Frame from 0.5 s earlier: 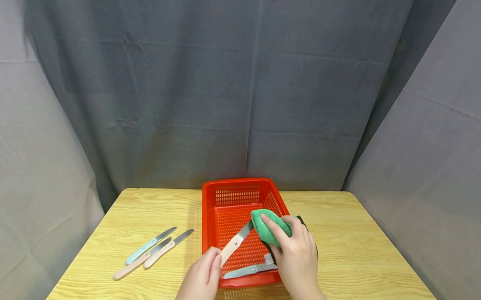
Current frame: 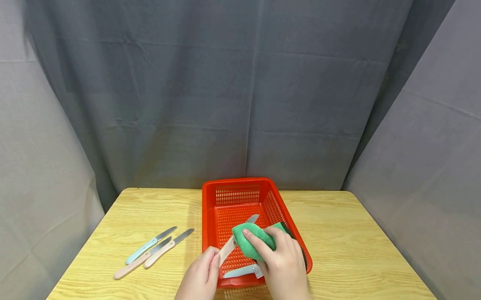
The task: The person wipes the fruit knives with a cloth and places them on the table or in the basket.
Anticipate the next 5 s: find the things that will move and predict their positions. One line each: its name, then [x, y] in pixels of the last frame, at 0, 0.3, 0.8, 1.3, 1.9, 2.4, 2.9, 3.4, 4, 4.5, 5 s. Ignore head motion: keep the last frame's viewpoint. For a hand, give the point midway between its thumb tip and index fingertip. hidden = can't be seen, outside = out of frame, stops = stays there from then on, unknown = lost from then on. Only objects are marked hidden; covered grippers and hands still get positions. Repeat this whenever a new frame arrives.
green cleaning cloth: [253, 239] [252, 240] [262, 234] [275, 229] [275, 231] [273, 231] [257, 239] [258, 238] [270, 233] [264, 235] [250, 243]
right hand: [257, 240] [256, 240] [264, 233] [277, 229] [277, 230] [274, 231] [261, 240] [261, 239] [273, 233] [267, 236] [253, 245]

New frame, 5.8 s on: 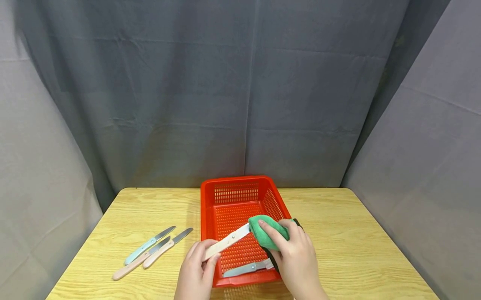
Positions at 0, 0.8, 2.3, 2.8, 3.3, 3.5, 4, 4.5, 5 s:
green cleaning cloth: [268, 232] [254, 238] [278, 227] stops
pink-handled fruit knife: [233, 238] [232, 241] [235, 237] [243, 247] [246, 257] [247, 258] [246, 263] [244, 270] [245, 274]
left hand: [227, 244] [228, 246] [229, 241] [240, 247] [243, 252] [241, 254] [238, 257] [236, 260] [242, 244]
right hand: [270, 231] [258, 239] [280, 228] stops

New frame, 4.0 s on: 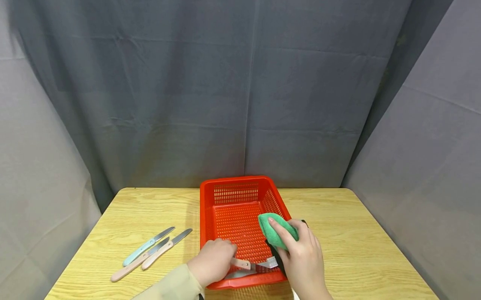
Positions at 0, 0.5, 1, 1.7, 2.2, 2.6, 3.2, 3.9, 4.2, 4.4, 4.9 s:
pink-handled fruit knife: [246, 265] [244, 272] [245, 276] stops
pink-handled fruit knife: [167, 247] [167, 247] [167, 247] [167, 247] [167, 247] [168, 247] [170, 247] [164, 234] [167, 233] [174, 239] [212, 246]
left hand: [237, 258] [236, 262] [242, 245] [187, 228] [172, 247] [166, 254] [168, 250] [165, 241] [168, 243] [177, 248] [214, 258]

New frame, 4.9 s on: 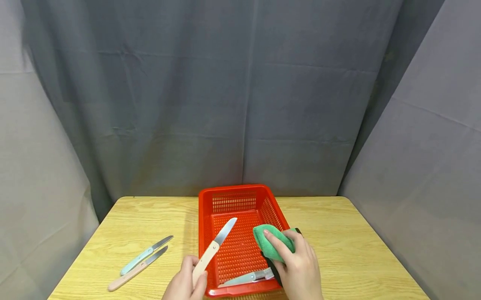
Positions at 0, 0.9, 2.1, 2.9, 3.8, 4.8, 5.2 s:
green cleaning cloth: [272, 242] [256, 250] [271, 238] [253, 250] [268, 240] [256, 247] [265, 240]
pink-handled fruit knife: [213, 247] [236, 256] [236, 251] [234, 255] [239, 250] stops
left hand: [213, 265] [236, 269] stops
right hand: [274, 242] [259, 250] [273, 237] [256, 249] [267, 238] [258, 247] [267, 239]

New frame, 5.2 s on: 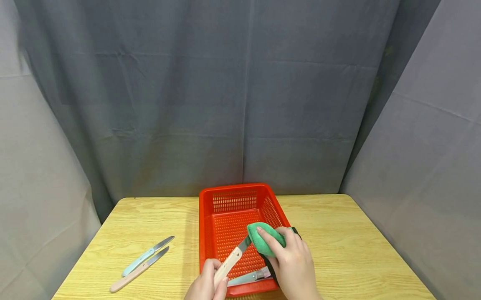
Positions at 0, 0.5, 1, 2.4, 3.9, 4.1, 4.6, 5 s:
green cleaning cloth: [265, 239] [273, 236] [274, 238] [274, 238] [260, 244] [264, 241] [274, 235] [258, 245]
left hand: [233, 268] [231, 269] [228, 265] [227, 260] [234, 260] stops
right hand: [267, 239] [275, 236] [276, 238] [275, 238] [262, 245] [266, 241] [275, 236] [257, 244]

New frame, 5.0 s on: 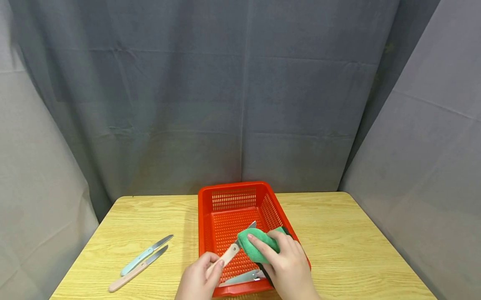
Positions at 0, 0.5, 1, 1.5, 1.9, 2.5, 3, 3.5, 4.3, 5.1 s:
green cleaning cloth: [258, 244] [257, 243] [269, 232] [260, 237] [257, 241] [267, 233] [276, 229] [277, 231] [276, 233] [275, 236]
pink-handled fruit knife: [233, 249] [236, 249] [232, 245] [233, 245] [233, 245] [234, 245] [228, 244] [237, 246] [244, 268] [243, 273]
left hand: [231, 259] [234, 259] [230, 255] [231, 254] [233, 253] [231, 255] [226, 251] [234, 248] [242, 264] [237, 268]
right hand: [257, 243] [260, 243] [272, 232] [264, 238] [260, 243] [271, 235] [278, 229] [278, 230] [278, 233] [281, 234]

